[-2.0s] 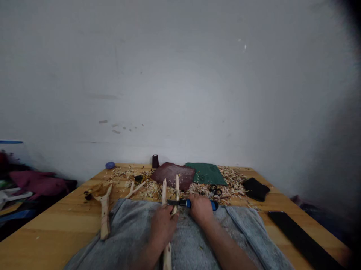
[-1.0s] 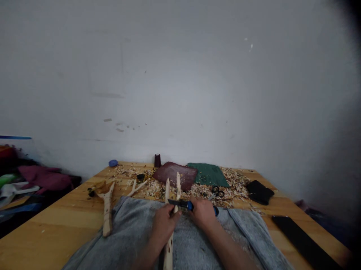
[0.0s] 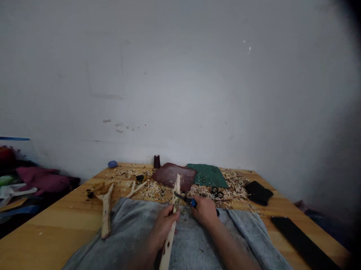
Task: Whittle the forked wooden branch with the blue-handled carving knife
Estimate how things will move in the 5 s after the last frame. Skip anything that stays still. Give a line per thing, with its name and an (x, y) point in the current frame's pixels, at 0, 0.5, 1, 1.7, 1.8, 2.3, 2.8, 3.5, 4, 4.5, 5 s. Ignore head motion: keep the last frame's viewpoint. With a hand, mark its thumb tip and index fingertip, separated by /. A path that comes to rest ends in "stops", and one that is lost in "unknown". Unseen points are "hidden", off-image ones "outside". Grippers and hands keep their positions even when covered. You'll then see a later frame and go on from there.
blue-handled carving knife: (194, 202) (190, 206) (190, 208) (192, 205) (189, 208) (190, 207) (199, 199) (206, 197) (189, 208) (193, 204) (190, 207)
right hand: (194, 206)/(194, 204) (193, 209)/(191, 204) (192, 210)/(191, 207) (194, 207)/(194, 205) (191, 211)/(190, 207) (191, 210)/(191, 206) (199, 202)/(199, 201) (203, 199)/(204, 200) (190, 210)/(190, 207) (195, 206)/(194, 204) (194, 209)/(191, 205)

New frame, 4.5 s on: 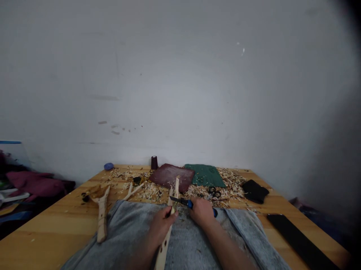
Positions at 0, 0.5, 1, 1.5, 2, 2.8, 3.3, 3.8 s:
blue-handled carving knife: (191, 204) (188, 208) (200, 198) (187, 207) (190, 202) (188, 206) (190, 202) (189, 206)
right hand: (193, 206)/(192, 204) (191, 209)/(189, 206) (201, 200)/(202, 199) (189, 210)/(188, 207) (194, 204)/(192, 202) (190, 208)/(188, 206) (193, 205)/(191, 203) (190, 208)/(189, 206)

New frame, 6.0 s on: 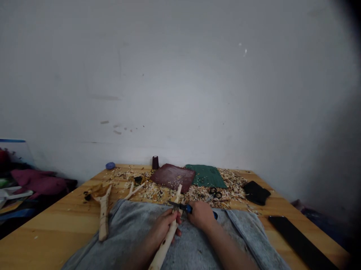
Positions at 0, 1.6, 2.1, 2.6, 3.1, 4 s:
blue-handled carving knife: (190, 209) (193, 200) (197, 200) (193, 204) (191, 205) (189, 208)
right hand: (191, 211)/(190, 209) (198, 203)/(196, 203) (197, 203)/(197, 202) (194, 207)/(193, 204) (193, 208)/(191, 204) (191, 209)/(190, 206)

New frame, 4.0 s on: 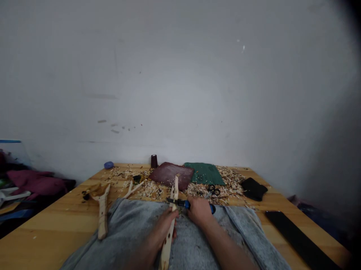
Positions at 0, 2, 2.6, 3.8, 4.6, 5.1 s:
blue-handled carving knife: (187, 205) (189, 199) (187, 204) (188, 203) (186, 205) (201, 194)
right hand: (189, 206)/(189, 203) (196, 200)/(195, 200) (190, 208)/(189, 204) (190, 205)/(189, 202) (190, 207)/(189, 204) (200, 198)/(200, 198)

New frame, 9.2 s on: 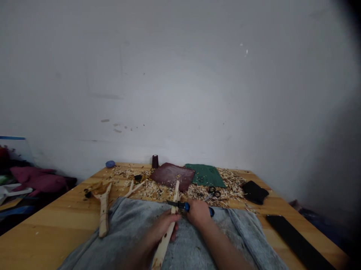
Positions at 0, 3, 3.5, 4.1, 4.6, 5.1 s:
blue-handled carving knife: (187, 207) (186, 205) (186, 207) (187, 207) (193, 198) (185, 209)
right hand: (188, 209)/(187, 206) (190, 208)/(189, 205) (188, 210)/(188, 207) (188, 209)/(188, 206) (196, 202)/(196, 201) (187, 211)/(186, 206)

